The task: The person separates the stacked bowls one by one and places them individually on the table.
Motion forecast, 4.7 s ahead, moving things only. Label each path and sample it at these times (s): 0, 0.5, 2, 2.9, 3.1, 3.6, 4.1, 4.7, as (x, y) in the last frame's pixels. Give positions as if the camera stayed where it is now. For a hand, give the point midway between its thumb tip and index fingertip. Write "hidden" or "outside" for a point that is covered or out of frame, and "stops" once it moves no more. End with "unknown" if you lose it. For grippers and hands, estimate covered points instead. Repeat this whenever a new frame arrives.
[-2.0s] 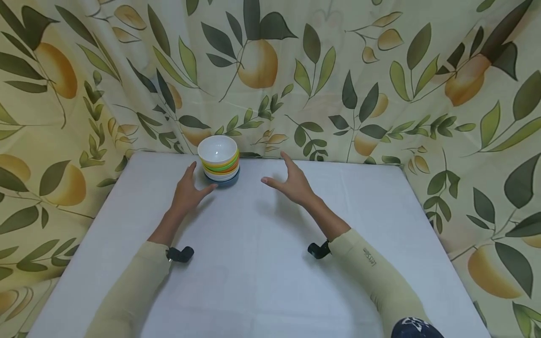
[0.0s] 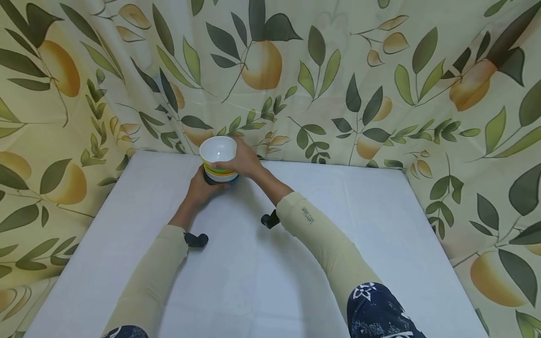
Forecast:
white bowl: (218, 149) (218, 144) (260, 167) (260, 174) (269, 173) stops
right hand: (231, 150) (231, 145) (273, 168) (273, 172) (268, 164) (240, 153) (234, 156) (231, 154)

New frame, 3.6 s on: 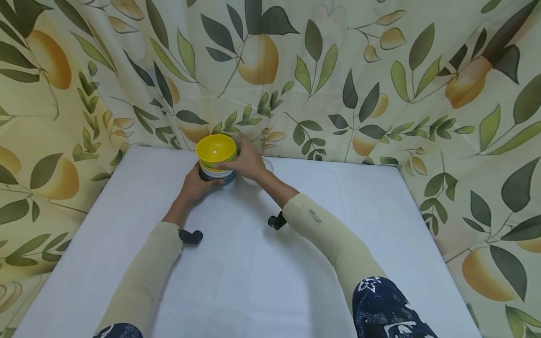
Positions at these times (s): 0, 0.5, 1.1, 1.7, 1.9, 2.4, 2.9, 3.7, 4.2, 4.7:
yellow bowl: (216, 149) (216, 149) (217, 148) (216, 145) (217, 144) (223, 138) (240, 136) (267, 148) (284, 154) (291, 159)
right hand: (236, 149) (229, 152) (227, 150) (228, 146) (230, 144) (234, 139) (253, 138) (277, 149) (295, 156) (304, 161)

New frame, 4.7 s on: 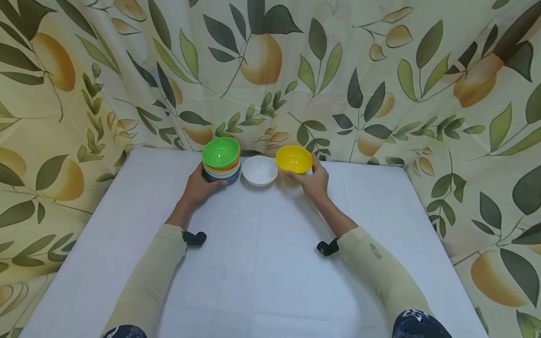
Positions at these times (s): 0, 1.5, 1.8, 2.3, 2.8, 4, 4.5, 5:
yellow bowl: (294, 161) (297, 173) (297, 175) (302, 174) stops
right hand: (307, 161) (309, 176) (312, 174) (297, 160) (264, 153) (230, 153) stops

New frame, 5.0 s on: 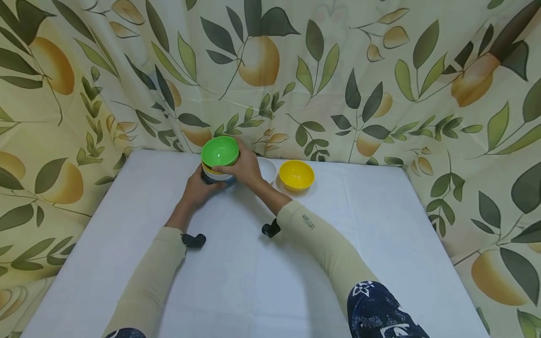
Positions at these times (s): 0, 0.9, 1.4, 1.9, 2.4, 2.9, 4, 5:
green bowl: (220, 152) (233, 145) (252, 152) (273, 159) (303, 161) (326, 165) (334, 176) (335, 178)
right hand: (230, 152) (247, 146) (265, 153) (288, 162) (317, 162) (335, 166) (344, 177) (325, 155)

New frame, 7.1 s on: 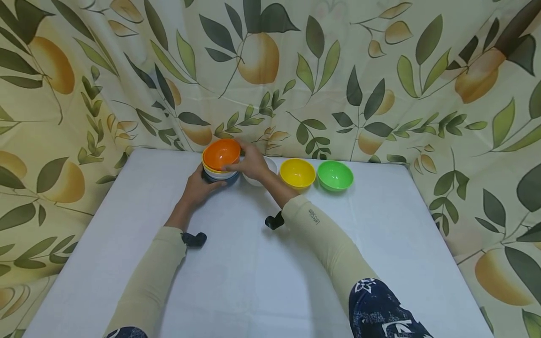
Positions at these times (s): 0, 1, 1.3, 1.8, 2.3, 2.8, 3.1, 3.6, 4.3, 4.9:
orange bowl: (221, 154) (251, 154) (265, 157) (298, 159) (342, 158) (373, 168) (375, 172) (377, 176) (374, 181) (373, 181)
right hand: (236, 153) (268, 156) (284, 158) (317, 161) (356, 161) (383, 168) (386, 173) (390, 176) (386, 182) (388, 183)

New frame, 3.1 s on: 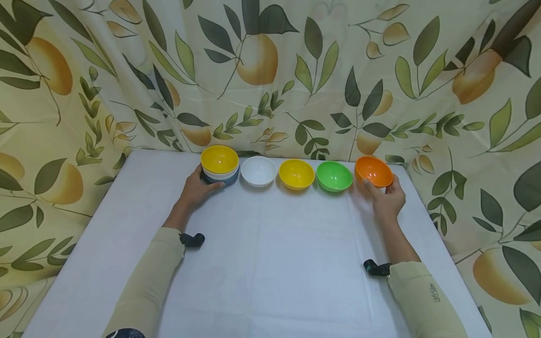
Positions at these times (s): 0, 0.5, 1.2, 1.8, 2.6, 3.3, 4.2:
right hand: (384, 173) (388, 176) (384, 182) (386, 184) (362, 163) (276, 164) (233, 162)

